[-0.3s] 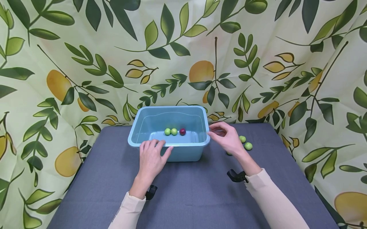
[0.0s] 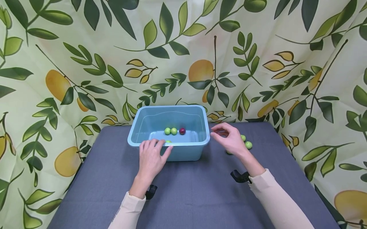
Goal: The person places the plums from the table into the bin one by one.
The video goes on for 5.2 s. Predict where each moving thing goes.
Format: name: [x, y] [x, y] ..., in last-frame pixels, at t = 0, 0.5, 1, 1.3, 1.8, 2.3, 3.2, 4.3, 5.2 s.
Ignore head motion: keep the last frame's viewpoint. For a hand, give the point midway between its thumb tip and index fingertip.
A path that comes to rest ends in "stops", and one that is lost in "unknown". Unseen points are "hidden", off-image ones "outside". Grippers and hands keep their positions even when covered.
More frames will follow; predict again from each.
green plum: hidden hidden hidden hidden hidden hidden [238, 149] [239, 153] [232, 155]
right hand: [214, 132] [219, 135] [224, 140] [227, 140] [231, 142] [234, 145] [238, 149] [238, 154] [233, 156]

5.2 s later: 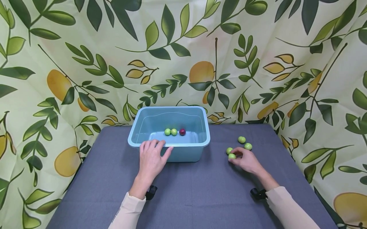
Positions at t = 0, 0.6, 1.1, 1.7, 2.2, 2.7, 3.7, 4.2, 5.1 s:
green plum: [232, 156] [226, 155] [224, 153] [220, 146] [218, 138] [213, 132] [201, 129] [200, 128] [196, 133]
right hand: [233, 158] [227, 156] [224, 154] [221, 146] [218, 139] [213, 132] [201, 129] stops

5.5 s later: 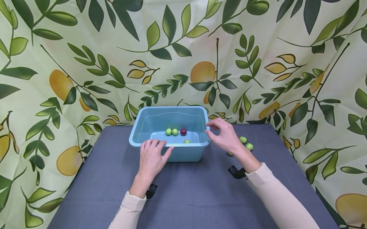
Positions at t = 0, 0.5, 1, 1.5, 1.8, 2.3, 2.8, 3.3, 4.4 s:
right hand: [208, 129] [216, 130] [225, 131] [233, 136] [234, 141] [234, 147] [233, 150] [232, 153] [226, 156]

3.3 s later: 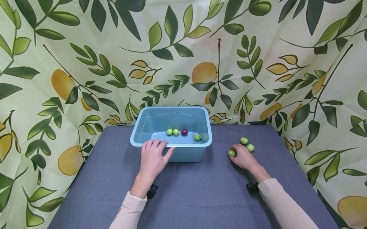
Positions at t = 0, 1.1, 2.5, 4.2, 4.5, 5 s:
green plum: [232, 153] [226, 156] [220, 151] [219, 137] [217, 134] [214, 131]
right hand: [233, 154] [227, 157] [222, 152] [221, 136] [219, 134] [215, 131]

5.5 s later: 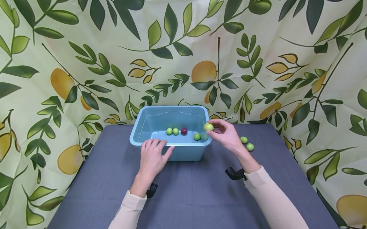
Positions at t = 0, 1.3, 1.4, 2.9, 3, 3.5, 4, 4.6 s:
green plum: [208, 127] [190, 135] stops
right hand: [210, 128] [207, 129] [209, 129] [235, 133] [238, 133] [247, 136] [251, 141] [252, 147]

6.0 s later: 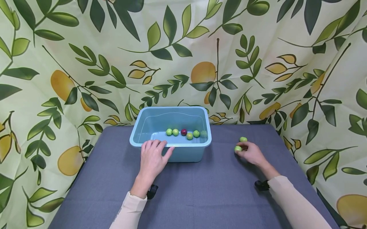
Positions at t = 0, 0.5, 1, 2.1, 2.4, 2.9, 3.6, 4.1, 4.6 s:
green plum: [238, 149] [233, 149] [228, 146] [218, 136] [214, 132] [208, 128] hidden hidden hidden
right hand: [239, 149] [234, 149] [229, 146] [219, 135] [215, 132] [209, 128] [205, 125] [209, 125] [214, 124]

